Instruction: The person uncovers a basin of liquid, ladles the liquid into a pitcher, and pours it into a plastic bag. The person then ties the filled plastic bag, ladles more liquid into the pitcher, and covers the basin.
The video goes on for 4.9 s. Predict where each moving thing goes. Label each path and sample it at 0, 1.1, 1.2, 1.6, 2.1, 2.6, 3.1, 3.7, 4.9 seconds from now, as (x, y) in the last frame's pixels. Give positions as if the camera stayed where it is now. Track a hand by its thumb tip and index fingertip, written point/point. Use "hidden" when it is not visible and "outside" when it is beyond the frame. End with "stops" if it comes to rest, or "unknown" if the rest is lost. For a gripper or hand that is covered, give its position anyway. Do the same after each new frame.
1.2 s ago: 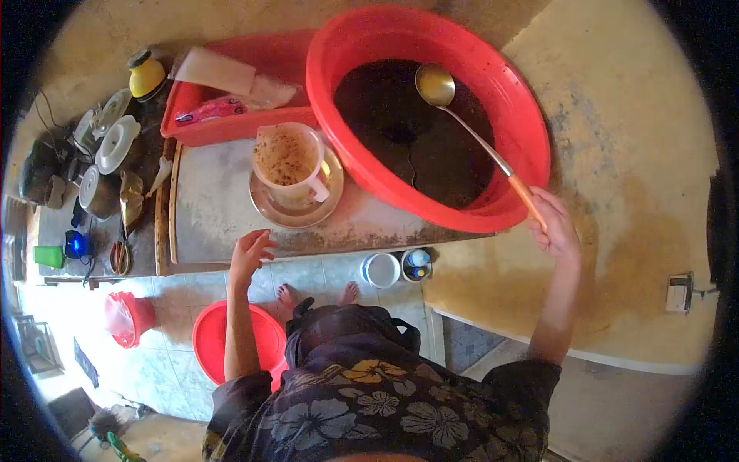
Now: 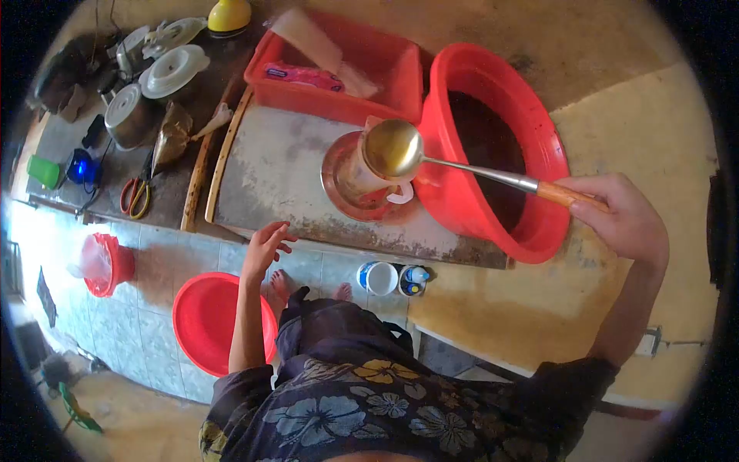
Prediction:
metal ladle with wooden handle: (485, 172) (415, 102) stops
empty round red basin: (219, 323) (219, 323) (219, 323) (219, 323) (219, 323) (225, 335) (237, 379) (486, 370) (567, 153)
left hand: (283, 227)/(289, 224) (302, 235)/(306, 230) (298, 235)/(301, 231) (294, 243)/(297, 236) (254, 354)/(256, 349) (363, 438)/(366, 437) (363, 441)/(365, 440) (344, 398)/(348, 372) (467, 149)/(458, 147)
right hand: (577, 209)/(561, 190) (461, 55)/(461, 38) (458, 50)/(466, 32) (490, 35)/(490, 16) (302, 303)/(304, 300) (274, 317)/(265, 317) (233, 366)/(233, 364) (552, 325)/(548, 318) (590, 210)/(583, 204)

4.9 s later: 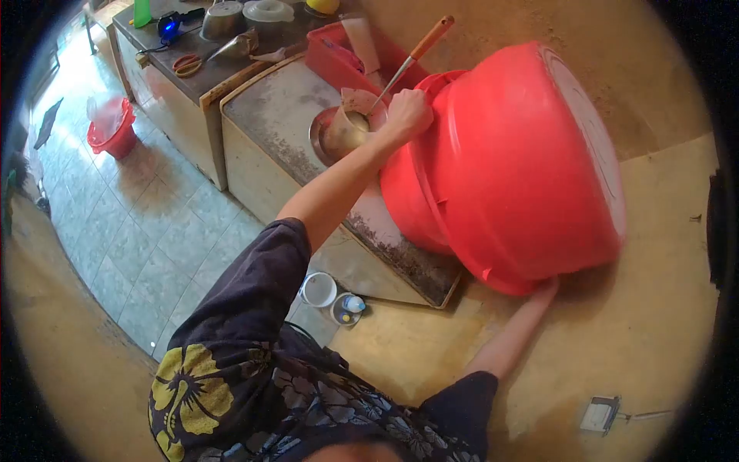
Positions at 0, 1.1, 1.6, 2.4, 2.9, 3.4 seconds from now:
empty round red basin: (525, 171) (501, 159) stops
pack of clear plastic bags: (363, 46) (363, 46) (363, 46) (355, 30) (342, 15) (342, 15)
left hand: (422, 105)/(417, 107) (427, 106)/(410, 99) (185, 106)/(191, 103) (207, 40)/(214, 48) (222, 19)/(229, 27) (288, 2)/(300, 11)
right hand: (549, 262)/(542, 258) (571, 269)/(562, 268) (324, 35)/(323, 34) (346, 59)/(347, 59) (350, 58)/(352, 59) (300, 8)/(315, 3)

